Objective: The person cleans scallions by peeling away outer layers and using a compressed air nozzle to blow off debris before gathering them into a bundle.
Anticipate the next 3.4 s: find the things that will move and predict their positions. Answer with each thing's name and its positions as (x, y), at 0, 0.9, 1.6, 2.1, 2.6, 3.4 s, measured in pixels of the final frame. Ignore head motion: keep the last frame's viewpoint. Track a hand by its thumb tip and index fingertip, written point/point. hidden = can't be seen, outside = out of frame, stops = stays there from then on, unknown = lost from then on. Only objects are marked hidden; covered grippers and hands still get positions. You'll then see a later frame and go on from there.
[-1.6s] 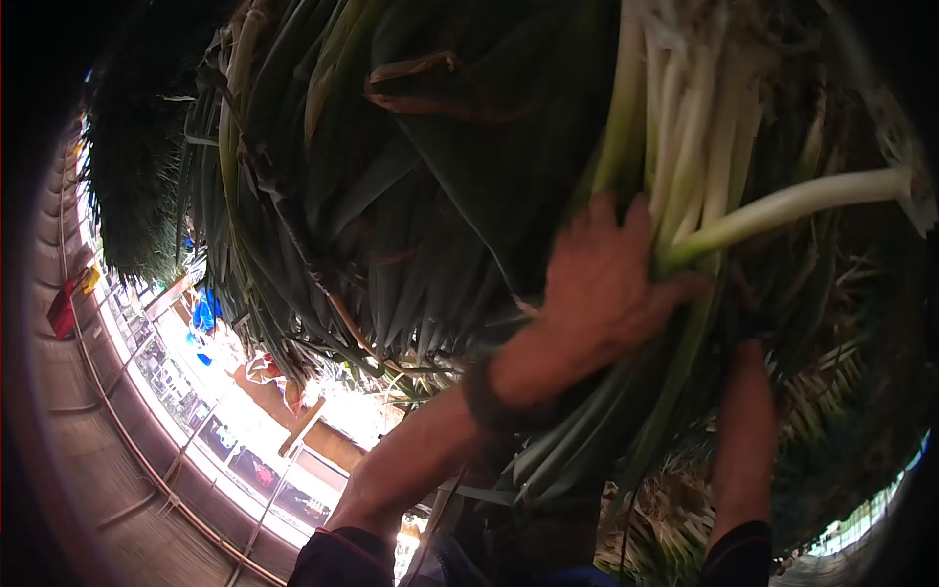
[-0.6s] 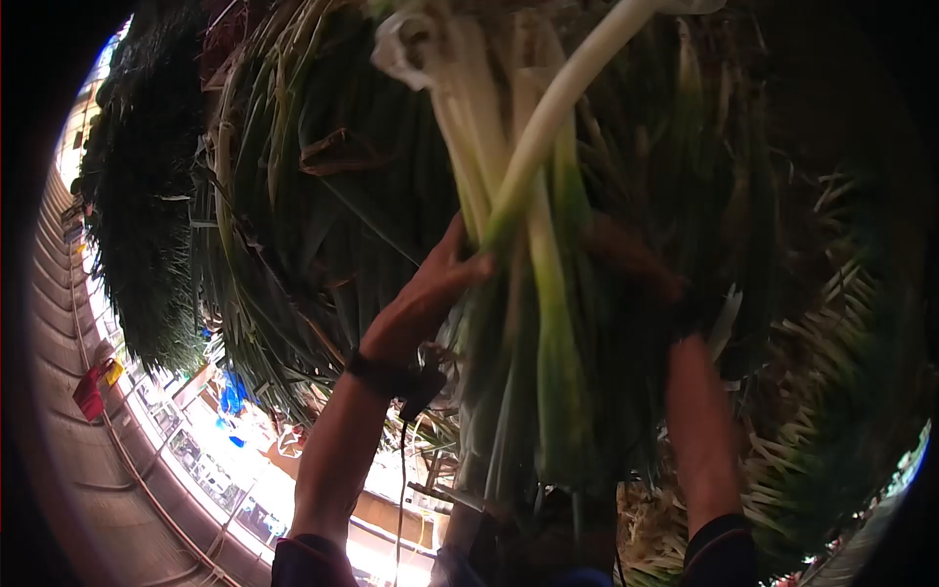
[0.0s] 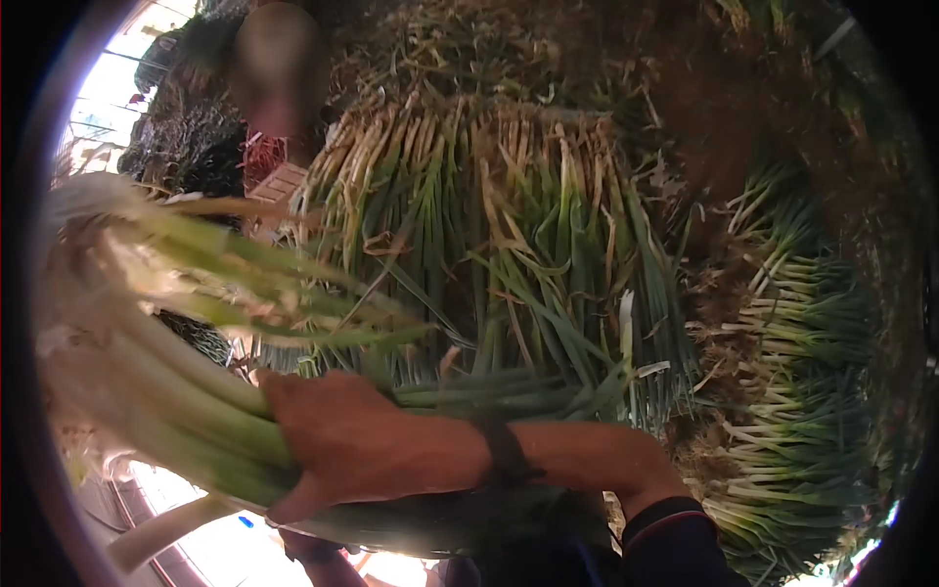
bundle of peeled scallions: (257, 440) outside outside outside outside outside
left hand: (323, 479)/(328, 451) outside outside (624, 579)/(667, 516) (509, 574)/(557, 547) (560, 487)/(586, 464)
right hand: (286, 501)/(280, 392) outside/(573, 570) outside outside outside outside

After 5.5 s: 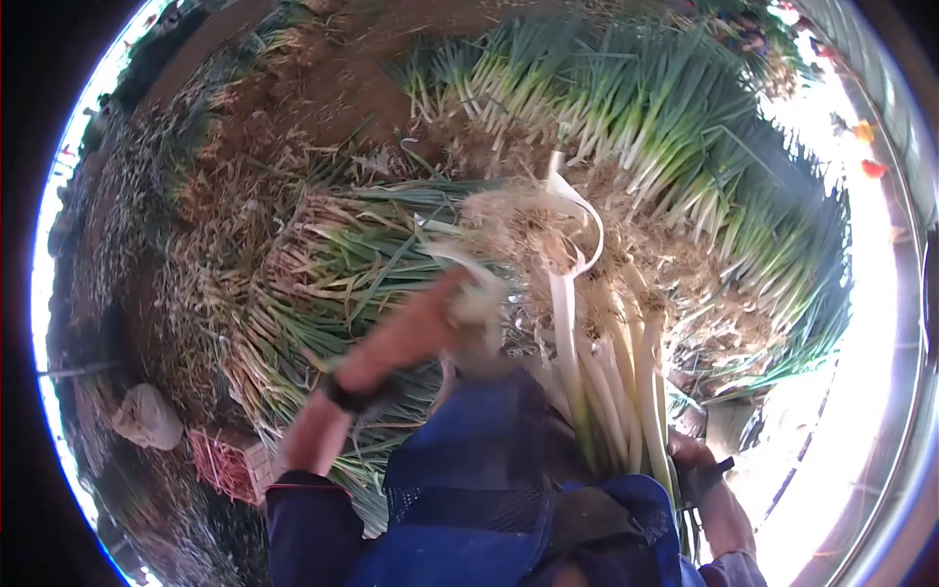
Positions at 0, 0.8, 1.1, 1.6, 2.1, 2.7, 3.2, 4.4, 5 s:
bundle of peeled scallions: (624, 433) (598, 423) (592, 433) (567, 449) (582, 455) (583, 443) (610, 434) (646, 421) (590, 384)
peeled scallion skins: (472, 301) (455, 254) (341, 180) (501, 310) (560, 371) (525, 357) (459, 305) (217, 222) hidden
left hand: (465, 330)/(470, 272) (485, 299)/(473, 265) (359, 175)/(371, 170) (494, 303)/(495, 292) (559, 377)/(560, 369) (549, 345)/(560, 348) (457, 304)/(454, 303) (188, 252)/(171, 253) (546, 365)/(604, 375)
right hand: (651, 452)/(618, 428) (642, 457)/(617, 423) (631, 459)/(611, 419) (608, 475)/(594, 438) (613, 468)/(597, 427) (618, 481)/(598, 440) (647, 483)/(621, 440) (629, 438)/(619, 427) (590, 365)/(588, 367)

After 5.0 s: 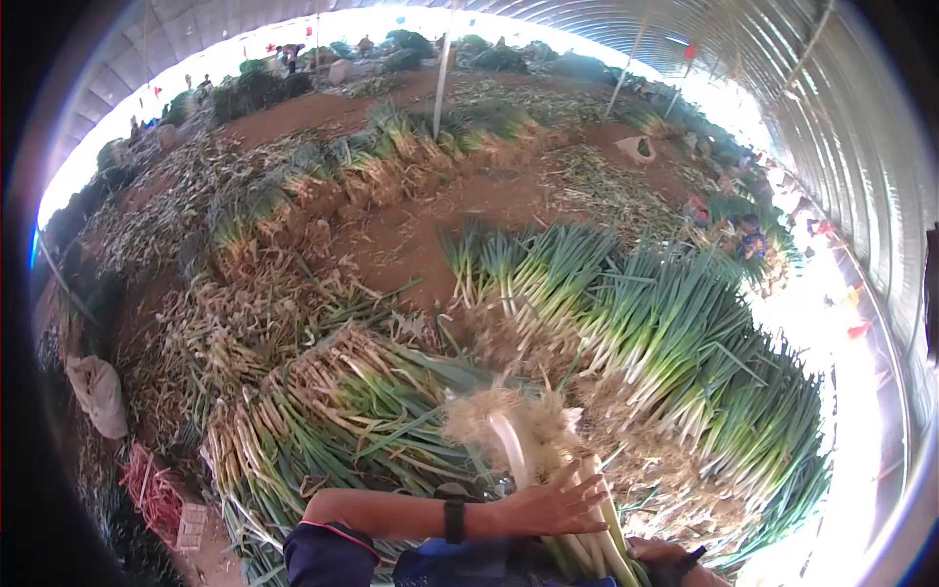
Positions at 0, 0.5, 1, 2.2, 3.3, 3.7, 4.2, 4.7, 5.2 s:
bundle of peeled scallions: (587, 543) (555, 521) (496, 542) (465, 521) (553, 335) (580, 276) hidden hidden hidden
left hand: (568, 517)/(613, 522) (513, 478)/(552, 468) (483, 513)/(490, 495) (445, 535)/(464, 516) (586, 305)/(569, 301) (617, 327)/(606, 324) (530, 448)/(528, 451) (504, 472)/(475, 498) (486, 510)/(466, 529)
right hand: (603, 517)/(593, 525) (581, 507)/(567, 526) (489, 525)/(492, 540) (576, 564)/(566, 552) (619, 315)/(607, 307) (598, 326)/(602, 327) (562, 446)/(560, 421) (564, 473)/(556, 441) (470, 411)/(473, 399)

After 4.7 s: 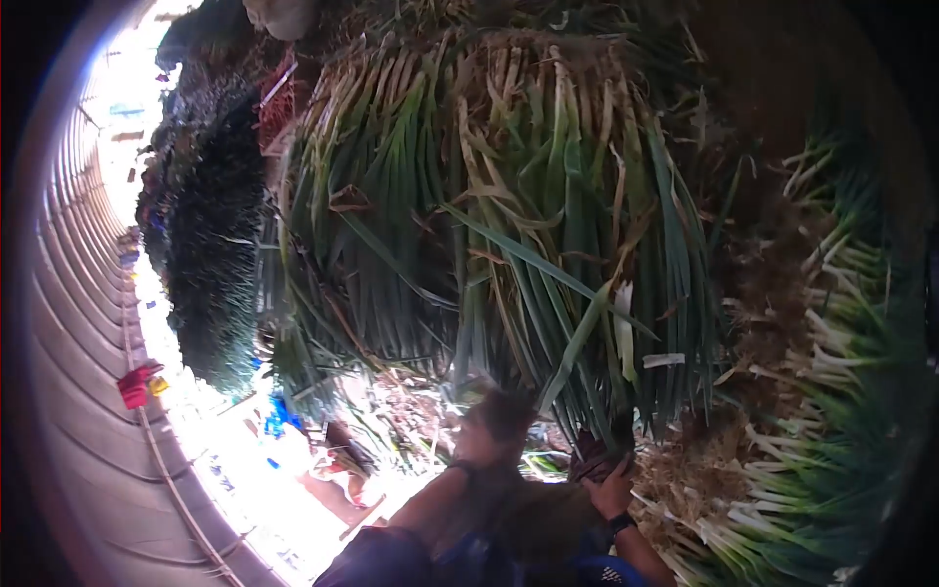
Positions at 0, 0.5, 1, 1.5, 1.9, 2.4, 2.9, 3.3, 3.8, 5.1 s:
compressed air nozzle: (301, 249) (301, 249) (301, 249) (301, 249) (301, 249) (301, 249) (301, 249) (307, 247) (292, 253) (553, 354)
handful of unpeeled scallions: (543, 191) (543, 191) (536, 226) (645, 234) (636, 243) (622, 205) stops
single scallion: hidden hidden (477, 258) (477, 258) (477, 258) (483, 248) (556, 253) (587, 286) (581, 339) (589, 321)
left hand: (532, 434)/(486, 401) (484, 413)/(457, 391) (484, 421)/(458, 395) (496, 426)/(467, 406) (497, 429)/(468, 410) (489, 422)/(463, 404) (389, 375)/(378, 350) (329, 266)/(301, 250) (316, 283)/(288, 245) (553, 393)/(536, 357)
right hand: (582, 482)/(633, 453) (615, 340)/(644, 327) (502, 322)/(553, 295) (635, 368)/(645, 343) (603, 351)/(634, 324) (463, 274)/(496, 247) (528, 266)/(562, 235) (560, 310)/(602, 248) (560, 374)/(593, 328) (596, 355)/(612, 321)

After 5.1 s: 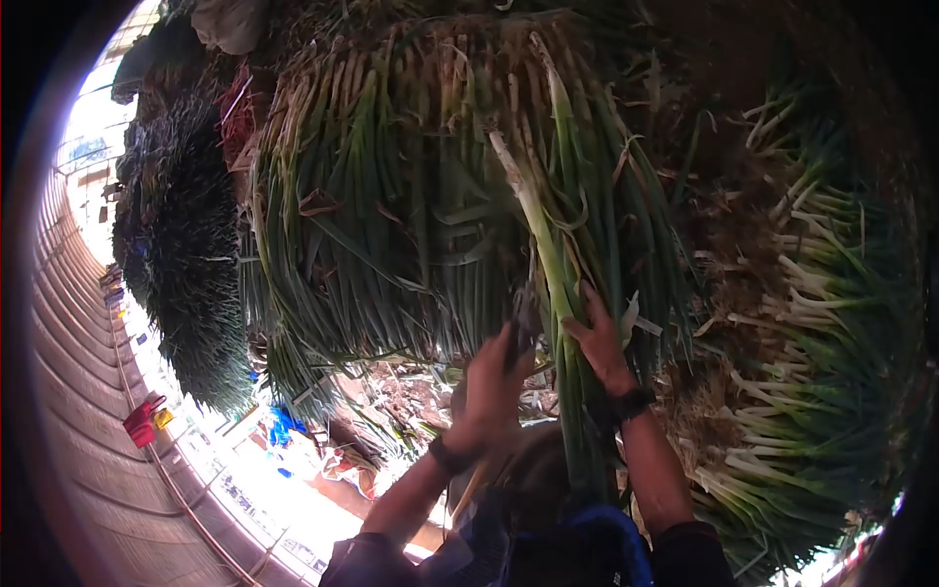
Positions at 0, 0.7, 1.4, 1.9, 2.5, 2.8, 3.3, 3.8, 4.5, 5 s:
compressed air nozzle: (521, 320) (525, 382) (493, 187) (349, 267) (417, 277) (479, 323) (493, 341) (510, 376) (548, 361) (544, 244)
single scallion: (558, 286) (560, 285) (551, 284) (401, 295) (404, 221) stops
single scallion: hidden hidden hidden hidden (550, 206) (559, 236) (563, 228) (569, 292) (576, 301) (584, 311)
left hand: (527, 357)/(508, 325) (530, 436)/(515, 393) (497, 199)/(484, 202) (346, 300)/(345, 267) (411, 322)/(398, 281) (472, 372)/(457, 328) (491, 386)/(473, 348) (498, 428)/(486, 382) (528, 413)/(525, 372) (545, 270)/(533, 249)
right hand: (565, 317)/(578, 284) (545, 322)/(572, 295) (536, 321)/(558, 305) (349, 298)/(363, 252) (561, 266)/(581, 248) (581, 256)/(584, 246) (561, 267)/(577, 240) (571, 327)/(568, 312) (571, 347)/(591, 310) (579, 360)/(601, 321)

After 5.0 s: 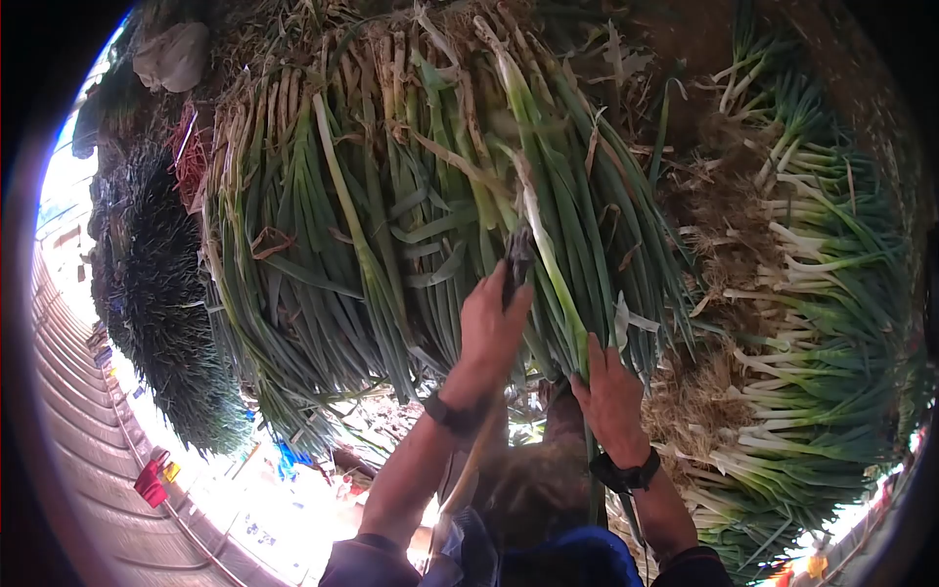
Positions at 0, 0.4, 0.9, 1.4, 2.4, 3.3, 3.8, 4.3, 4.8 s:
compressed air nozzle: (518, 257) (500, 268) (264, 351) (432, 365) (504, 282) (392, 297) (287, 305) (397, 306) (475, 357)
single scallion: (572, 320) (579, 311) (342, 370) (369, 237) stops
single scallion: hidden hidden (444, 222) (497, 220) (550, 299) (476, 316) (349, 257) stops
pair of scallions: hidden hidden hidden hidden hidden hidden (442, 137) (507, 177) (502, 253)
left hand: (522, 288)/(505, 264) (509, 302)/(497, 286) (285, 395)/(273, 364) (433, 415)/(407, 373) (514, 327)/(488, 290) (384, 335)/(380, 292) (293, 340)/(284, 309) (398, 356)/(377, 309) (472, 412)/(454, 366)
right hand: (574, 380)/(594, 335) (581, 378)/(598, 333) (331, 429)/(334, 370) (516, 245)/(531, 219) (549, 348)/(566, 322) (426, 356)/(435, 316) (413, 186)/(437, 158) (516, 219)/(541, 185) (505, 310)/(532, 276)

